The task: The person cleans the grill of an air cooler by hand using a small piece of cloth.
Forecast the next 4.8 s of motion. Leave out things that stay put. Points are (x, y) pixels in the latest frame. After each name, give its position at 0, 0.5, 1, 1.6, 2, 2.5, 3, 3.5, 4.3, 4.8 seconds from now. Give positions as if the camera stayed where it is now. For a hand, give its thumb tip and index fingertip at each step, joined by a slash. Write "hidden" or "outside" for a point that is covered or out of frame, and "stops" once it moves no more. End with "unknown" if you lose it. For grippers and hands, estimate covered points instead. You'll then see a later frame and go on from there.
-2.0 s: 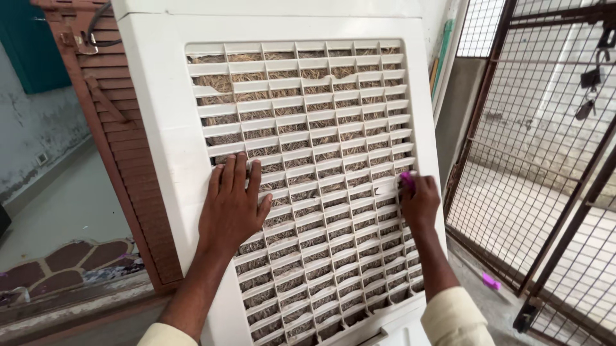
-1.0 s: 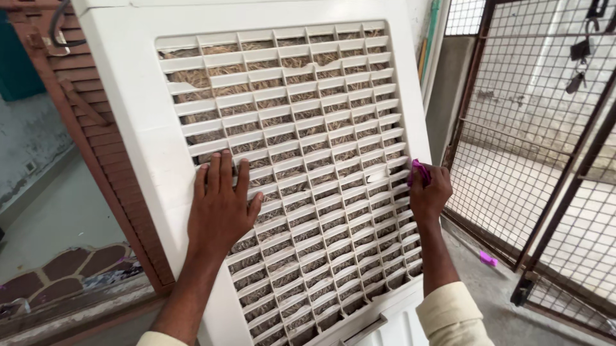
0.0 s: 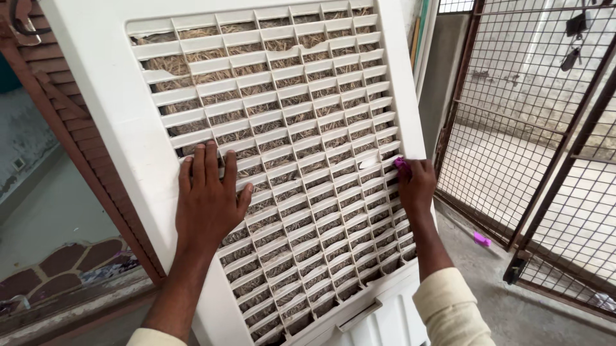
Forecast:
small purple cloth: (401, 165) (380, 172) (362, 181) (340, 190) (350, 187) (339, 190) (330, 195) (313, 207) (312, 205) (290, 214)
right hand: (400, 166)/(403, 161) (373, 176)/(373, 178) (365, 182)/(368, 178) (346, 187)/(346, 187) (346, 191)/(348, 191) (348, 189)/(343, 186) (329, 197)/(328, 192) (318, 202)/(316, 199) (301, 205)/(301, 202) (293, 215)/(293, 212)

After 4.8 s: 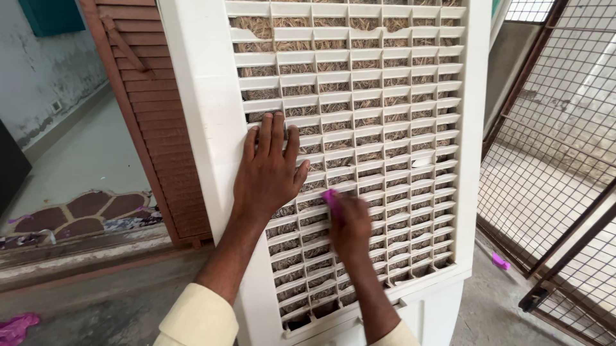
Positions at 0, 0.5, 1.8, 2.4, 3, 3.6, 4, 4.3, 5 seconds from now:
small purple cloth: (331, 200) (308, 206) (274, 230) (273, 230) (273, 230) (273, 233) (300, 223) (298, 228) (325, 219)
right hand: (334, 202)/(335, 198) (305, 210)/(306, 200) (278, 226)/(276, 217) (280, 221)/(279, 214) (280, 236)/(279, 225) (278, 240)/(279, 233) (301, 226)/(302, 222) (300, 233)/(304, 223) (315, 220)/(316, 214)

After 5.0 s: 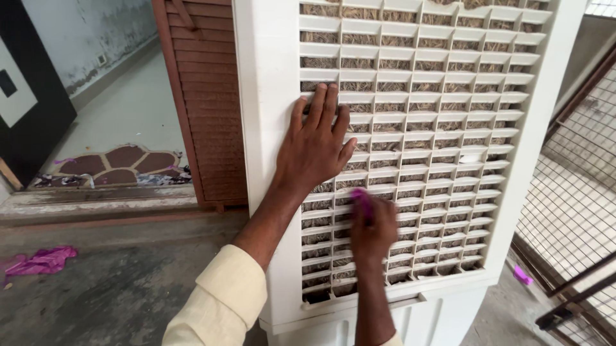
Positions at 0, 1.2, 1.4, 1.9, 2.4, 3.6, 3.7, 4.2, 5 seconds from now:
small purple cloth: (362, 202) (372, 201) (395, 200) (397, 197) (423, 194) (415, 188) (442, 187) (428, 186) (474, 183)
right hand: (351, 201)/(353, 195) (373, 199)/(377, 199) (387, 197)/(391, 198) (402, 197)/(404, 190) (417, 192)/(417, 187) (418, 201)/(416, 191) (435, 193)/(433, 186) (428, 198)/(429, 190) (463, 189)/(457, 185)

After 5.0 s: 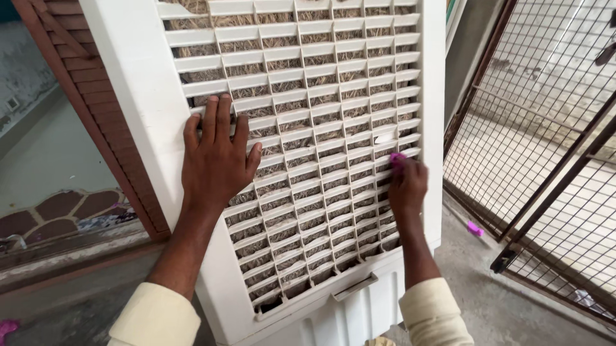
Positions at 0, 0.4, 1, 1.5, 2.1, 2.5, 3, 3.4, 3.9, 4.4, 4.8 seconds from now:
small purple cloth: (397, 161) (386, 168) (417, 160) (418, 160) (408, 177) (420, 174) (396, 183) (399, 182) (377, 186) (361, 189) (354, 192)
right hand: (389, 169)/(384, 166) (394, 165)/(388, 160) (419, 162)/(422, 161) (413, 165)/(408, 164) (399, 183)/(402, 178) (419, 178)/(423, 176) (393, 193)/(394, 187) (399, 187)/(402, 180) (377, 196)/(376, 186) (363, 195)/(364, 186) (353, 204)/(352, 193)

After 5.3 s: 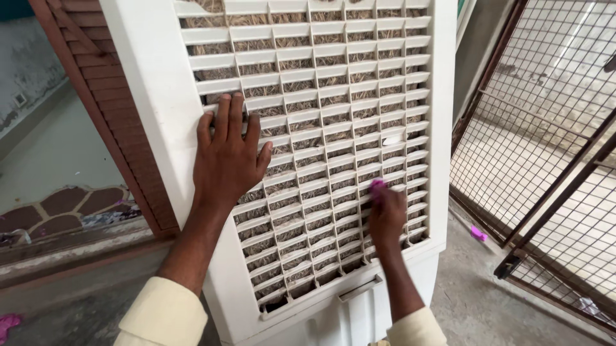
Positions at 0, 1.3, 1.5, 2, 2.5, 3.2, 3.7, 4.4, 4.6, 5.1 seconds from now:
small purple cloth: (378, 189) (339, 199) (341, 199) (308, 211) (332, 203) (286, 221) (297, 215) (257, 228) (244, 232) (266, 223)
right hand: (381, 191)/(382, 188) (346, 197)/(344, 196) (340, 209)/(341, 200) (308, 222)/(305, 213) (332, 210)/(335, 202) (292, 225)/(291, 218) (291, 224)/(289, 216) (257, 238)/(251, 232) (251, 241)/(248, 234) (266, 231)/(266, 221)

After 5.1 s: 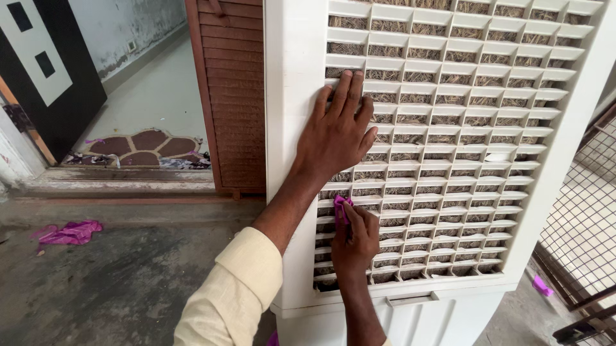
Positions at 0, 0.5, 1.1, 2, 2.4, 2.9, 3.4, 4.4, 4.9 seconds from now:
small purple cloth: (342, 207) (333, 227) (323, 236) (382, 230) (383, 228) (352, 230) (419, 228) (407, 223) (421, 221)
right hand: (339, 214)/(342, 204) (336, 238)/(337, 227) (325, 237)/(339, 225) (370, 229)/(377, 218) (373, 225)/(379, 218) (353, 233)/(358, 222) (411, 224)/(415, 225) (392, 228)/(401, 221) (421, 222)/(428, 220)

